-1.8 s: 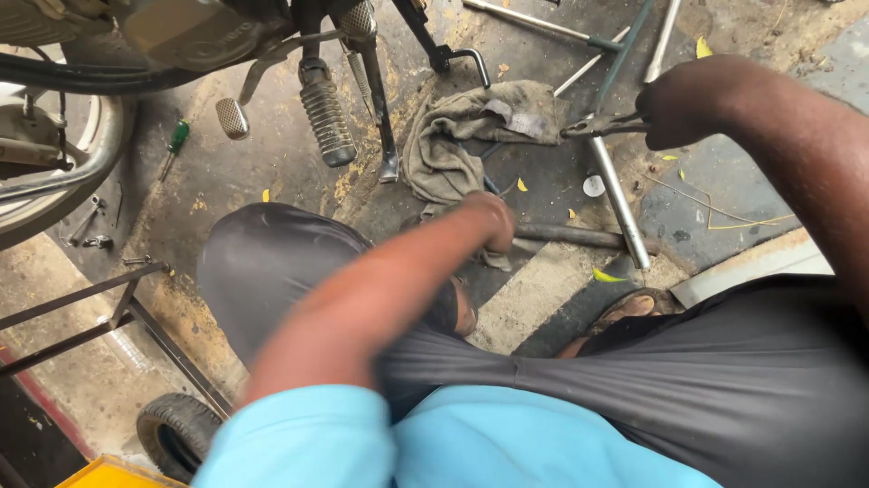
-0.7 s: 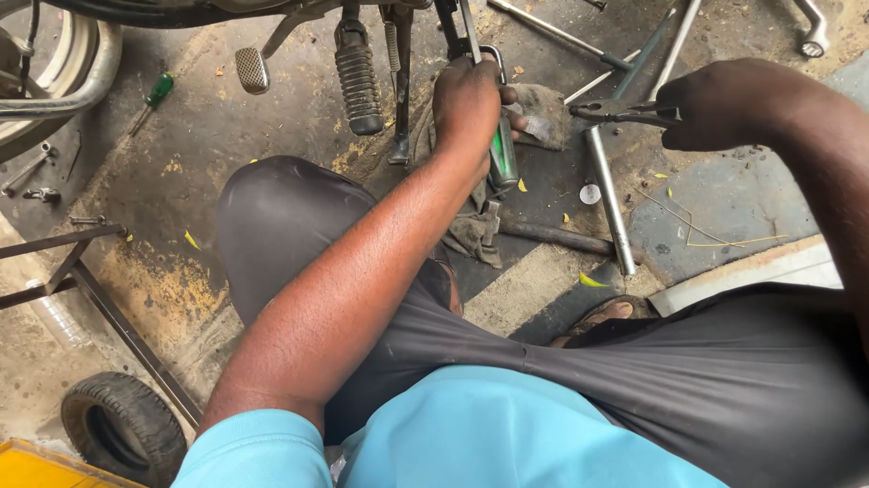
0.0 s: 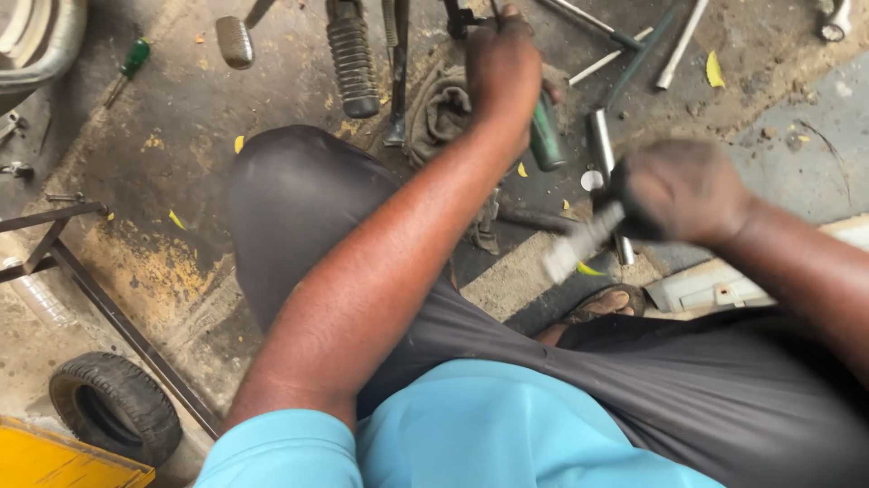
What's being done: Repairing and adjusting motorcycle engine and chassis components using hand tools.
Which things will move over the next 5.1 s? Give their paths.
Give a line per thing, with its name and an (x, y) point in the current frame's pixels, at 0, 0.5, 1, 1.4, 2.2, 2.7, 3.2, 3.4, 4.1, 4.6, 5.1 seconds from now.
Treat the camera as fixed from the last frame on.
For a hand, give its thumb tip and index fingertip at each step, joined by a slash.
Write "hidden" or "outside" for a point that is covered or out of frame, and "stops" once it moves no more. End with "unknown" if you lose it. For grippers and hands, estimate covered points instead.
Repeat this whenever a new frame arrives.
metal pliers: (591, 233) (579, 173) (632, 111) stops
long green-handled screwdriver: (525, 89) (517, 86) (528, 91) (534, 89) (540, 93) (534, 93) (541, 94) (542, 94) (544, 96) (519, 57) (545, 96)
wooden-handled sledge hammer: (536, 220) (536, 220) (565, 225) (569, 222) (672, 137) (689, 189) (694, 186) (694, 184) (688, 190) (700, 193) (688, 184)
left hand: (512, 11)/(531, 40) (493, 1)/(516, 25) (518, 7)/(540, 30) (515, 6)/(539, 30) (518, 11)/(540, 41) (510, 5)/(532, 32) (511, 2)/(542, 20) (511, 8)/(542, 25) (513, 12)/(544, 28) outside (517, 12)/(543, 32)
right hand: (610, 187)/(624, 180) (610, 183)/(610, 158) (494, 224)/(495, 209) (486, 217)/(494, 198) (639, 170)/(651, 130) (636, 214)/(642, 182) (637, 216)/(642, 185) (637, 219)/(636, 183) (638, 225)/(632, 191) (635, 208)/(652, 184) (632, 218)/(638, 185)

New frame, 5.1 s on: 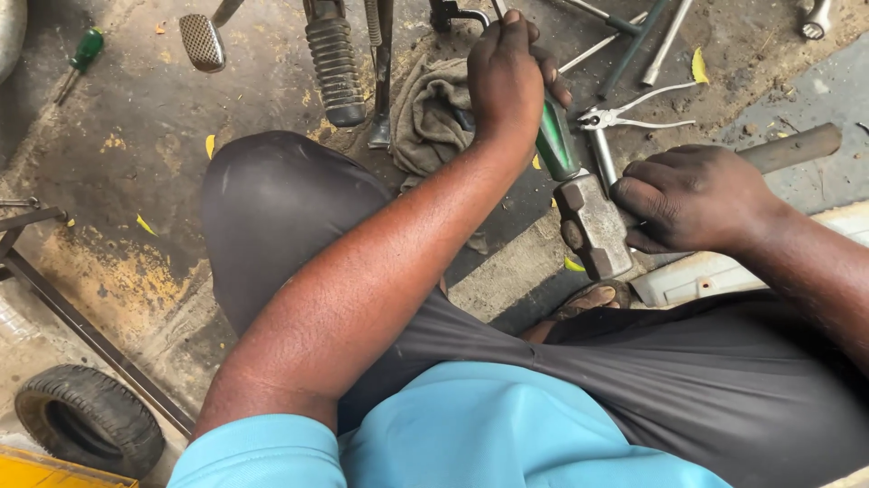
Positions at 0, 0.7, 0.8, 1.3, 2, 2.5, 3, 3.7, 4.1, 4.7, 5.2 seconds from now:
wooden-handled sledge hammer: (679, 188) (676, 191) (675, 194) (667, 201) (673, 195) (674, 195) (673, 191) (666, 204) (665, 206) (648, 206) (664, 211)
right hand: (627, 227)/(634, 194) (628, 232)/(630, 200) (628, 231)/(633, 200) (621, 228)/(631, 205) (625, 243)/(628, 203) (627, 242)/(631, 202) (622, 236)/(629, 199) (616, 244)/(625, 216) (618, 226)/(623, 211) (601, 238)/(607, 203) (601, 243)/(605, 213)

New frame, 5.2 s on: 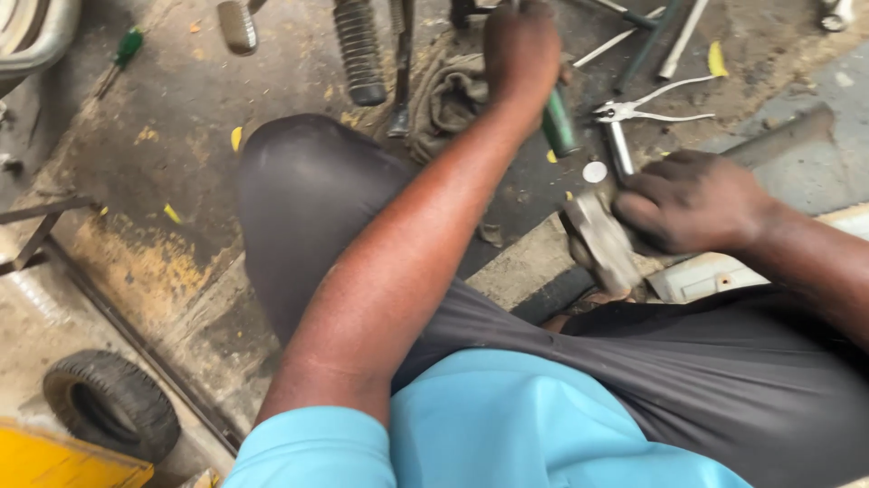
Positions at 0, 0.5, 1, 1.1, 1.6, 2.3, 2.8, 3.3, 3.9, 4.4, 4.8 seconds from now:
long green-handled screwdriver: (546, 87) (527, 108) (520, 101) (506, 74) (499, 65) (499, 65) (499, 65) (529, 66) (551, 17) (552, 12) (559, 5)
wooden-handled sledge hammer: (682, 194) (694, 179) (667, 156) stops
left hand: outside/(545, 24) (528, 31)/(529, 57) (530, 70)/(504, 66) (514, 27)/(487, 37) outside outside outside outside/(469, 2) outside outside outside
right hand: (617, 221)/(621, 192) (614, 208)/(619, 195) (618, 101)/(634, 74) (622, 14)/outside outside outside outside (534, 94)/(551, 81) (564, 71)/(579, 43) (571, 75)/(588, 29) (572, 72)/(589, 21)

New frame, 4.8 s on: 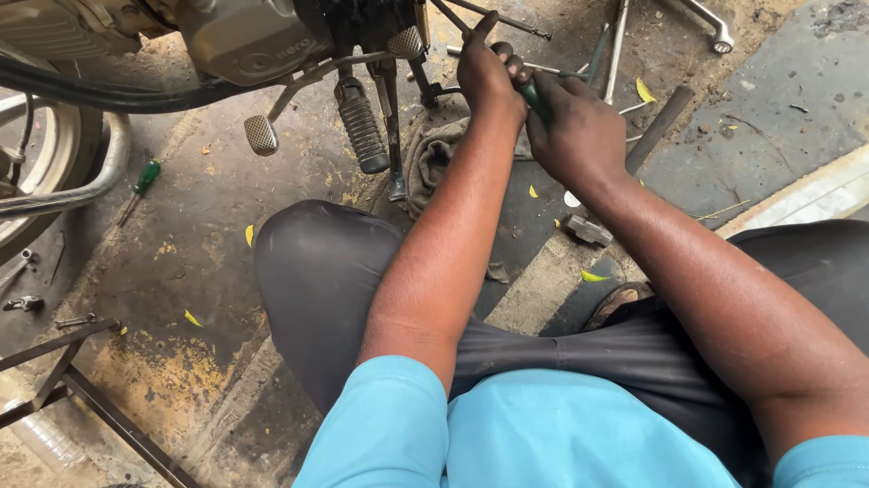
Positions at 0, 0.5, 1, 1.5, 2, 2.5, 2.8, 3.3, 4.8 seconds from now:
long green-handled screwdriver: (511, 68) (507, 76) (505, 79) (520, 105) (530, 108) (528, 106) (526, 110) (534, 105) (509, 113)
wooden-handled sledge hammer: (634, 160) (634, 160) (634, 160) (634, 160) (649, 160) (663, 161) (668, 165) (665, 160) (611, 146)
thin metal brake rod: (502, 19) (502, 19) (502, 19) (502, 19) (502, 19) (502, 19) (502, 19) (502, 19) outside
left hand: (474, 35)/(494, 13) (467, 41)/(491, 21) (481, 38)/(495, 26) (507, 63)/(534, 92) (511, 61)/(539, 89) (512, 58)/(537, 87) (511, 58)/(537, 86) (511, 61)/(537, 89) (504, 75)/(522, 102)
right hand: (532, 109)/(535, 73) (529, 115)/(531, 73) (528, 118)/(532, 77) (612, 133)/(605, 118) (632, 191)/(633, 181) (641, 184)/(654, 158) (648, 187)/(651, 159) (650, 181)/(656, 154) (496, 5)/(497, 2)

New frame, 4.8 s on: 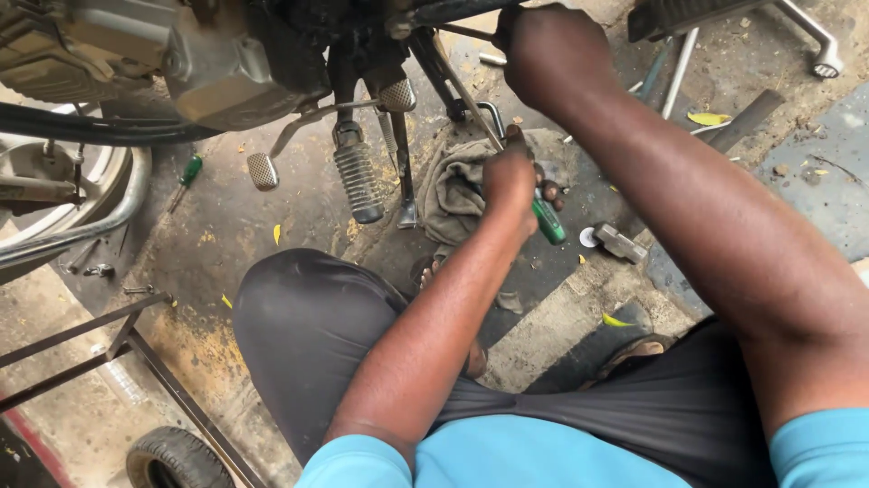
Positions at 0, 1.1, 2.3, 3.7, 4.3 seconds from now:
long green-handled screwdriver: (517, 171) (519, 162) (578, 214) stops
thin metal brake rod: (492, 38) (490, 30) (505, 44) (496, 38) (569, 50)
left hand: (515, 129)/(533, 160) (516, 130)/(536, 158) (445, 49)/(458, 72) (490, 29)/(475, 23) (467, 36)/(465, 36)
right hand: (511, 49)/(514, 43) (529, 61)/(518, 47) (524, 71)/(532, 55) (492, 42)/(511, 42) (624, 75)/(608, 90)

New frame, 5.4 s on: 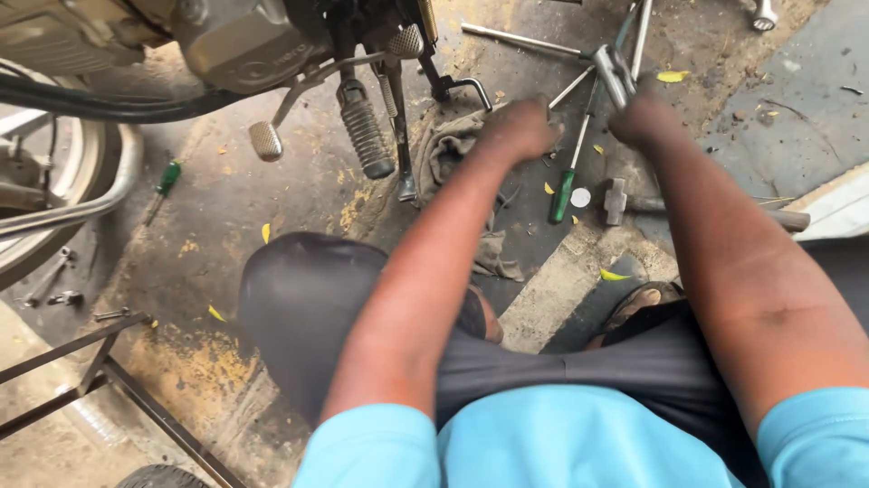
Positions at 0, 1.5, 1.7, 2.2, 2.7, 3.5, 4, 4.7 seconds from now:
wooden-handled sledge hammer: (672, 209) (672, 209) (672, 209) (672, 209) (672, 209) (582, 180) (499, 271) (517, 259)
shiny steel pipe: (618, 84) (455, 90) (453, 90) (443, 79) (445, 82) (448, 79) (454, 85) (459, 91)
thin metal brake rod: hidden outside outside outside outside (517, 2) stops
left hand: (558, 129)/(541, 115) (468, 96)/(482, 106) (481, 95)/(476, 98) (475, 93)/(466, 92) (480, 88)/(477, 92) (486, 88)/(488, 95) (487, 93)/(486, 95) (487, 98)/(488, 103)
right hand: (612, 124)/(637, 103) (463, 57)/(468, 62) (523, 24)/(530, 29) outside (525, 77)/(517, 53) (581, 194)/(583, 175) (534, 228)/(550, 188) (546, 217)/(545, 201)

